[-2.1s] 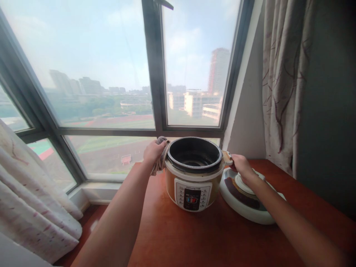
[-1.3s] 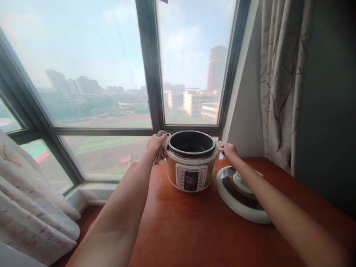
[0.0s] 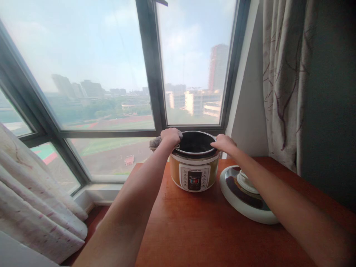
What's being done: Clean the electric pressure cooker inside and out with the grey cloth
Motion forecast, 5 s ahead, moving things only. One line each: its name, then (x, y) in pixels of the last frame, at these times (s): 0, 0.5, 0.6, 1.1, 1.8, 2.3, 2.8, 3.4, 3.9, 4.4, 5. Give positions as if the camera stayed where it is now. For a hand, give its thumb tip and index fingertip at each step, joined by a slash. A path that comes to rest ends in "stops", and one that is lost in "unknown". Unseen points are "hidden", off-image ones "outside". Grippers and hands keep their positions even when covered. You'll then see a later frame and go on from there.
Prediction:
black-lined inner pot: (195, 144) (195, 137) (195, 133) (208, 153) (208, 239) (207, 234) (205, 219) (204, 210) (205, 211) (206, 215) (206, 215)
grey cloth: (157, 143) (164, 133) (166, 130) (154, 152) (157, 235) (160, 230) (164, 213) (166, 205) (163, 204) (159, 194) (218, 183)
right hand: (212, 146)/(214, 144) (214, 132)/(213, 132) (216, 127)/(215, 127) (245, 140)/(239, 123) (238, 216)/(229, 200) (235, 208)/(227, 196) unknown

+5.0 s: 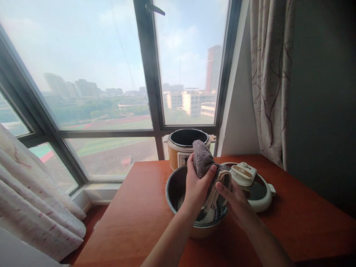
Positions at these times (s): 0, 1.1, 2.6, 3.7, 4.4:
grey cloth: (209, 175) (200, 177) (197, 174) (201, 217) (203, 224)
left hand: (215, 166)/(198, 153) (190, 171)/(185, 164) (196, 194)/(206, 172) (177, 198)/(183, 195) (177, 198)/(180, 204)
right hand: (216, 181)/(209, 171) (206, 175)/(203, 167) (228, 185)/(227, 178) (219, 224)/(200, 201) (219, 238)/(205, 237)

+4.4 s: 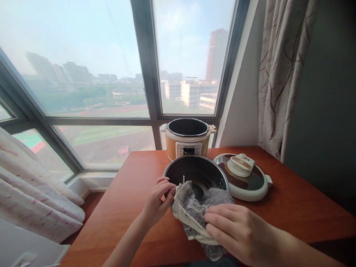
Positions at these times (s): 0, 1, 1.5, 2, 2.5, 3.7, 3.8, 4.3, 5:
grey cloth: (201, 215) (203, 201) (202, 196) (197, 194) (199, 189) (201, 179) (204, 188) (205, 223) (194, 212)
left hand: (174, 189)/(178, 194) (183, 194)/(190, 191) (192, 186)/(197, 187) (202, 183)/(204, 177) (202, 161)/(204, 160) (187, 182)/(190, 161) (187, 196)/(193, 177) (168, 194)/(169, 183) (168, 186)/(172, 171)
right hand: (218, 229)/(204, 229) (220, 197)/(207, 193) (218, 192)/(205, 182) (210, 182)/(207, 182) (208, 178)/(202, 178) (221, 179)/(213, 172) (229, 186)/(219, 183) (226, 251)/(231, 232) (193, 230)/(189, 207)

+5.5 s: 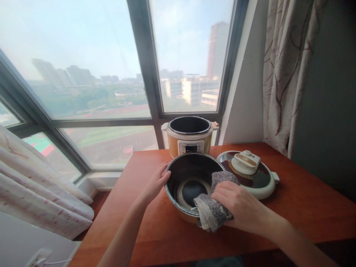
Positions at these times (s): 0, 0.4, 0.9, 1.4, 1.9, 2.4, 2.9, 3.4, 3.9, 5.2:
black-lined inner pot: (195, 188) (194, 185) (191, 190) (189, 191) stops
grey cloth: (214, 203) (209, 207) (213, 207) (209, 206) (205, 211) (213, 202) (208, 213) (204, 214) (213, 203) (211, 216)
left hand: (170, 173)/(174, 166) (184, 210)/(187, 219) (180, 201)/(178, 210) (175, 210)/(182, 213) (181, 220)/(185, 217) (174, 212)/(179, 213) (181, 224)/(190, 215) (168, 205)/(173, 214) (167, 205)/(170, 212) (169, 212)/(173, 222)
right hand: (218, 216)/(214, 206) (205, 223)/(199, 214) (216, 215)/(210, 209) (212, 220)/(210, 209) (199, 227)/(199, 217) (221, 209)/(213, 202) (206, 227)/(202, 219) (219, 231)/(206, 219) (229, 213)/(214, 206) (226, 235)/(216, 226)

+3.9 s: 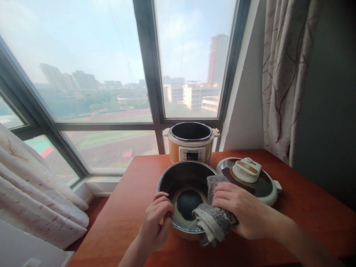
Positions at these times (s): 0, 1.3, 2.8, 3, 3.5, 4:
grey cloth: (215, 211) (213, 226) (215, 204) (213, 211) (206, 228) (218, 207)
left hand: (168, 213)/(171, 221) (170, 221)/(173, 232) (168, 210)/(172, 219) (169, 211)/(177, 212) (171, 221)/(175, 232) (166, 211)/(166, 223)
right hand: (231, 223)/(216, 215) (229, 247)/(218, 236) (229, 214)/(216, 207) (227, 226)/(217, 216) (208, 249)/(203, 238) (233, 216)/(219, 209)

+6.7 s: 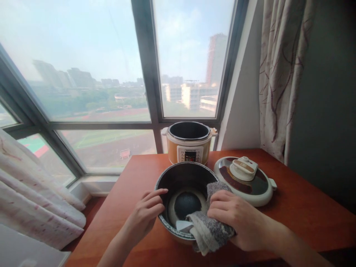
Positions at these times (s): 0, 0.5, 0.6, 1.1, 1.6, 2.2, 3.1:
grey cloth: (212, 222) (211, 216) (210, 218) (199, 234) (216, 226) (221, 208) (231, 207)
left hand: (160, 207)/(164, 216) (157, 205)/(167, 201) (160, 213)/(170, 208) (171, 225)/(176, 228) (162, 208)/(164, 218) (159, 198)/(164, 208) (237, 203)/(226, 179)
right hand: (226, 231)/(213, 224) (220, 229)/(213, 221) (218, 234)/(213, 227) (196, 231)/(193, 234) (236, 236)/(216, 229) (241, 212)/(214, 191) (239, 174)/(230, 167)

